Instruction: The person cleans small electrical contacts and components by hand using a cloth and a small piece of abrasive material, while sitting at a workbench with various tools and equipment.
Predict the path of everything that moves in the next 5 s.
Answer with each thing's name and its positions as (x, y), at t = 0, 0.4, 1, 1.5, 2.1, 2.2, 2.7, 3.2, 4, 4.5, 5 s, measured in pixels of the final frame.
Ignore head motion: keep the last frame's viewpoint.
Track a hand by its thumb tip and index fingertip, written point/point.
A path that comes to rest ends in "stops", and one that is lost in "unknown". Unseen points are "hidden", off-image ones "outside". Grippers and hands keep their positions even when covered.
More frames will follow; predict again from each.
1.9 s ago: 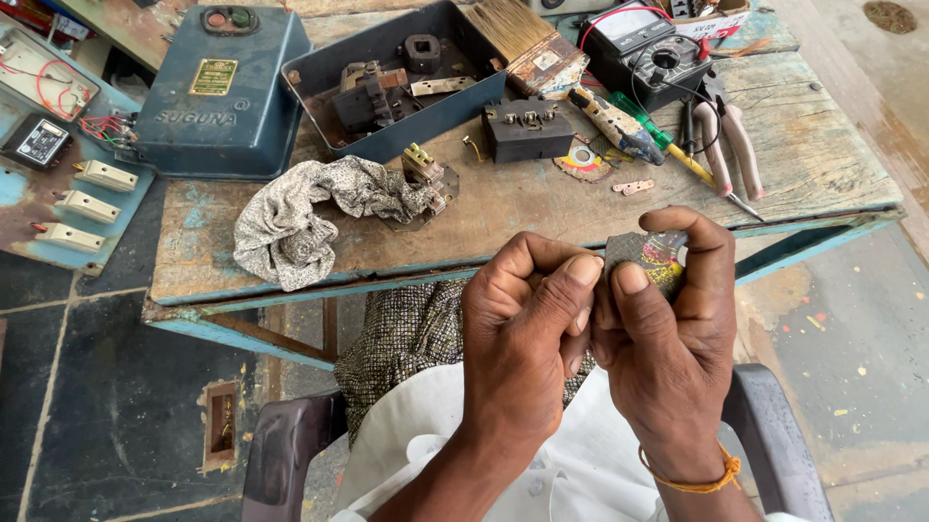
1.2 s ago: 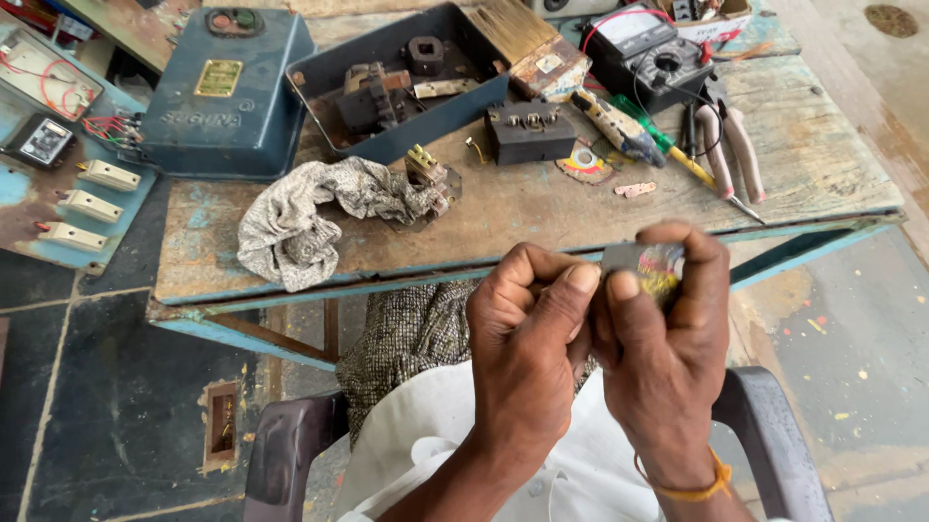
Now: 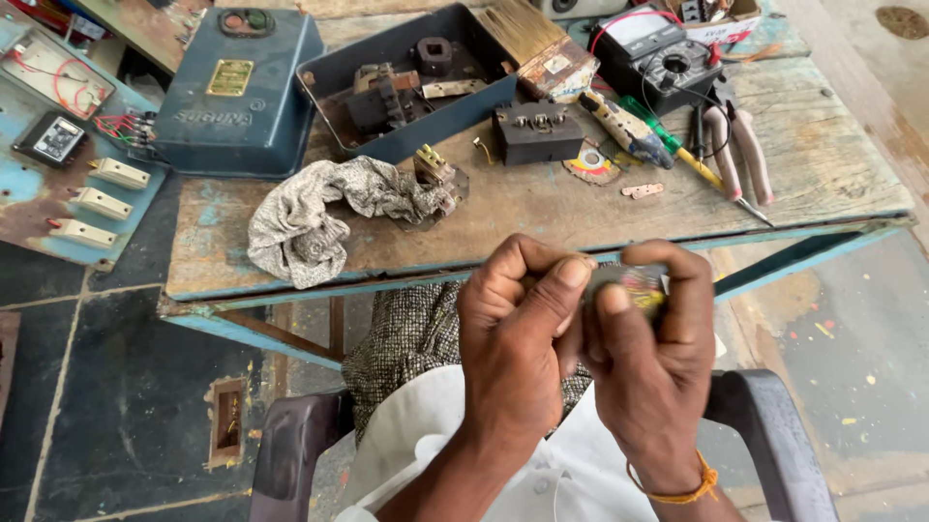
grey abrasive disc piece with colorful label: (630, 290) (659, 288) (656, 286) (654, 286) (658, 269) (649, 281) (641, 281) (653, 266) (697, 289) (693, 291) (700, 288)
left hand: (579, 266)/(579, 286) (593, 270)/(597, 289) (589, 267)/(593, 286) (590, 267)/(594, 287) (594, 272)/(594, 295) (591, 272)/(591, 294) (580, 270)/(584, 288) (590, 277)/(593, 296) (618, 279)/(619, 296) (608, 283)/(620, 281) (614, 278)/(625, 278)
right hand: (610, 295)/(634, 259) (645, 292)/(669, 255) (639, 286)/(664, 251) (637, 285)/(663, 252) (639, 270)/(669, 240) (629, 280)/(659, 250) (624, 282)/(652, 253) (634, 265)/(666, 239) (636, 285)/(705, 257) (637, 287)/(703, 261) (640, 284)/(711, 252)

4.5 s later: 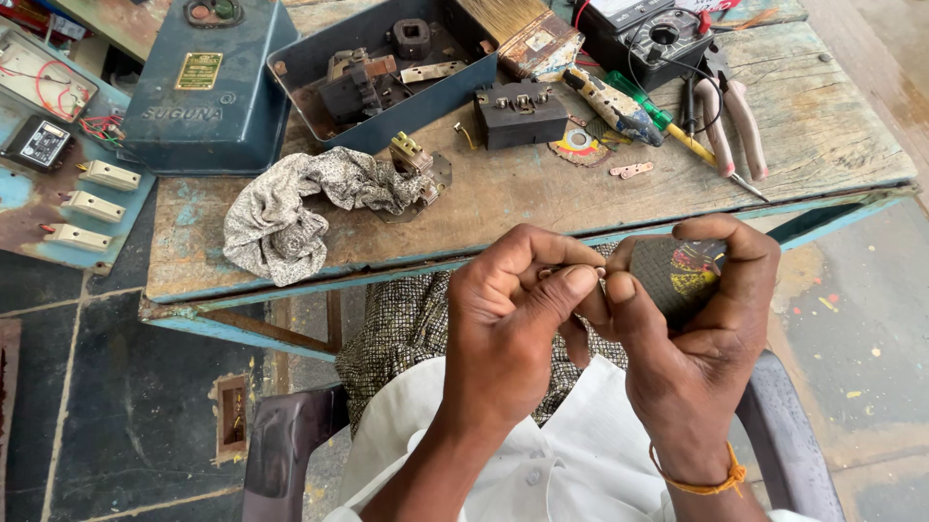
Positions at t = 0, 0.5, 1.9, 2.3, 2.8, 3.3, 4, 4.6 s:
grey abrasive disc piece with colorful label: (678, 276) (685, 272) (645, 277) (635, 276) (616, 294) (634, 286) (622, 284) (617, 291)
small copper contact strip: (581, 270) (586, 259) (567, 258) (552, 257) (547, 246) (562, 255) stops
left hand: (587, 271)/(601, 268) (593, 265)/(605, 265) (572, 256)/(576, 285) (559, 258)/(567, 286) (558, 249)/(559, 287) (563, 254)/(571, 291) stops
right hand: (619, 273)/(688, 243) (622, 270)/(696, 233) (622, 277)/(651, 242) (610, 275)/(644, 245) (586, 295)/(619, 261) (610, 290)/(636, 251) (591, 288)/(618, 254) (586, 296)/(607, 261)

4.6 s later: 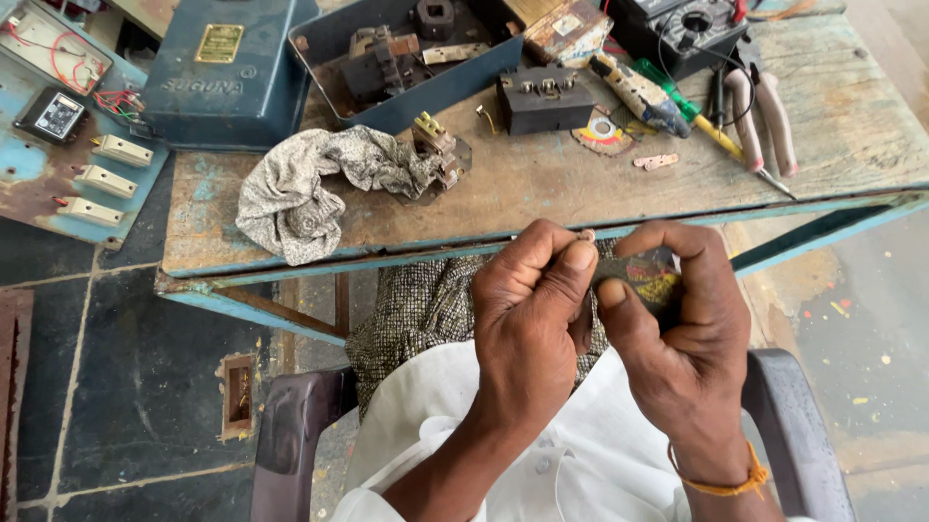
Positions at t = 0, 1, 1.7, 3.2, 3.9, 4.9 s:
grey abrasive disc piece with colorful label: (640, 280) (659, 282) (641, 271) (689, 251) (685, 248) (673, 258)
small copper contact strip: (586, 241) (556, 225) (574, 227) (621, 244) (627, 248) (614, 241)
left hand: (589, 239)/(596, 282) (548, 224)/(571, 265) (574, 231)/(592, 258) (621, 252)/(644, 238) (626, 257)/(648, 259) (608, 248)/(636, 250)
right hand: (608, 284)/(632, 248) (634, 282)/(661, 249) (616, 272)/(643, 238) (682, 255)/(691, 218) (671, 253)/(691, 211) (659, 258)/(677, 226)

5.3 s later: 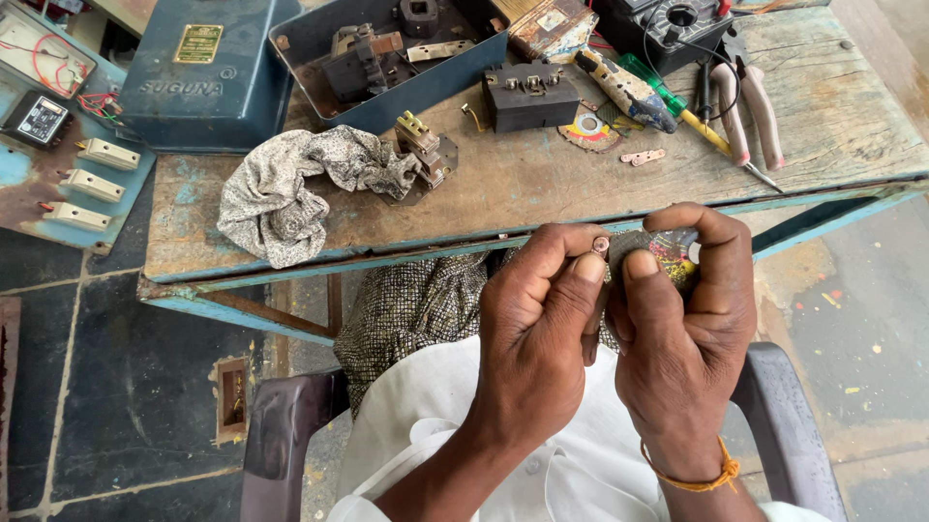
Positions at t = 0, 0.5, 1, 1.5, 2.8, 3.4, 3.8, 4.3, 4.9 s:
grey abrasive disc piece with colorful label: (656, 258) (655, 257) (664, 252) (672, 248) (662, 264) (663, 258) (667, 246) (667, 258) (689, 247)
small copper contact strip: (599, 246) (600, 255) (609, 255) (618, 260) (596, 252) (606, 258) (613, 264) (614, 275) (605, 263)
left hand: (596, 258)/(620, 259) (600, 264)/(619, 270) (608, 262)/(625, 269) (614, 269)/(631, 276) (589, 256)/(613, 258) (602, 264)/(622, 261) (610, 271)/(625, 286) (607, 270)/(627, 287) (602, 266)/(615, 281)
right hand: (638, 255)/(660, 222) (637, 253)/(657, 225) (646, 245)/(667, 217) (654, 244)/(674, 217) (646, 259)/(669, 231) (646, 258)/(671, 216) (648, 249)/(669, 198) (647, 255)/(667, 218) (681, 244)/(692, 206)

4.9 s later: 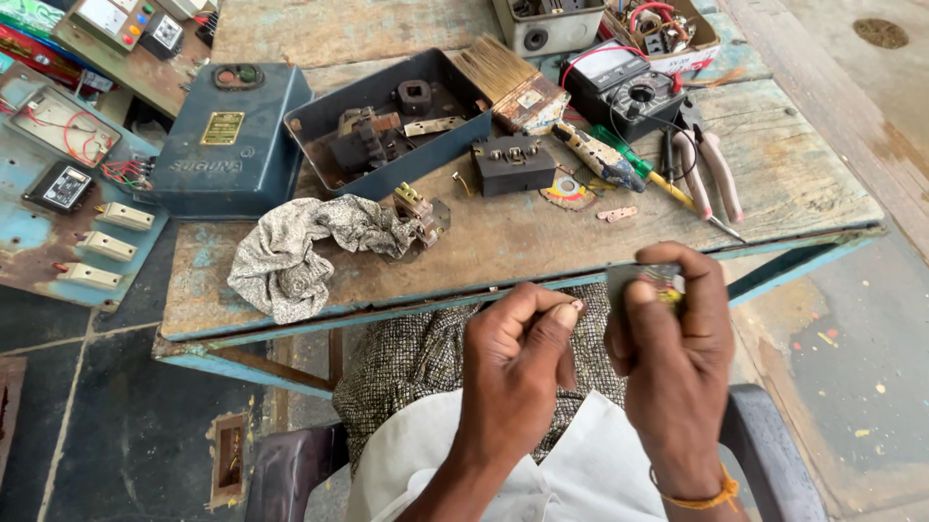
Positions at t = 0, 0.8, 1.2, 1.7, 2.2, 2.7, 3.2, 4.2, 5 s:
grey abrasive disc piece with colorful label: (646, 290) (646, 300) (638, 307) (626, 312) (621, 302) (630, 306) (630, 302) (625, 299) (634, 307)
small copper contact strip: (576, 306) (558, 306) (548, 305) (549, 309) (550, 307) (556, 311) (556, 313) (554, 310) (541, 304)
left hand: (573, 309)/(586, 322) (572, 316)/(573, 328) (565, 308)/(569, 311) (562, 308)/(567, 313) (568, 315)/(579, 323) (569, 313)/(581, 318) (575, 318)/(580, 326) (569, 316)/(570, 331) (553, 300)/(562, 313)
right hand: (638, 287)/(646, 255) (590, 314)/(646, 260) (642, 317)/(645, 271) (613, 313)/(624, 279) (603, 302)/(619, 271) (618, 308)/(630, 276) (615, 300)/(633, 270) (604, 300)/(617, 274) (621, 305)/(634, 280)

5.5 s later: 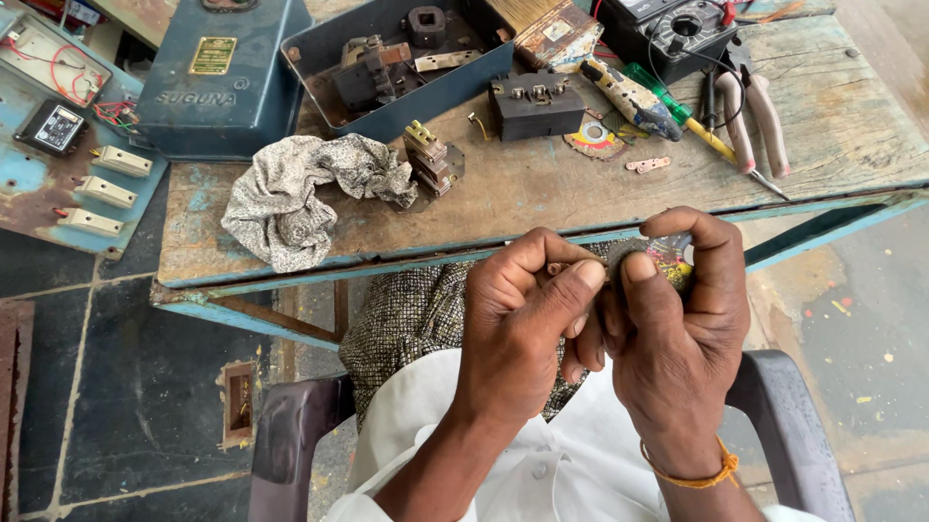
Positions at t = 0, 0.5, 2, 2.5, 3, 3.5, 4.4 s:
grey abrasive disc piece with colorful label: (653, 262) (656, 261) (648, 268) (639, 275) (633, 274) (682, 260) hidden
left hand: (592, 265)/(601, 283) (589, 265)/(599, 282) (583, 260)/(591, 280) (577, 260)/(585, 279) (567, 256)/(575, 274) (563, 242)/(599, 264) (619, 215)/(620, 194)
right hand: (639, 256)/(656, 227) (641, 254)/(660, 224) (634, 257)/(654, 232) (621, 267)/(639, 244) (614, 270)/(630, 246) (682, 255)/(708, 210) (661, 177)/(672, 169)

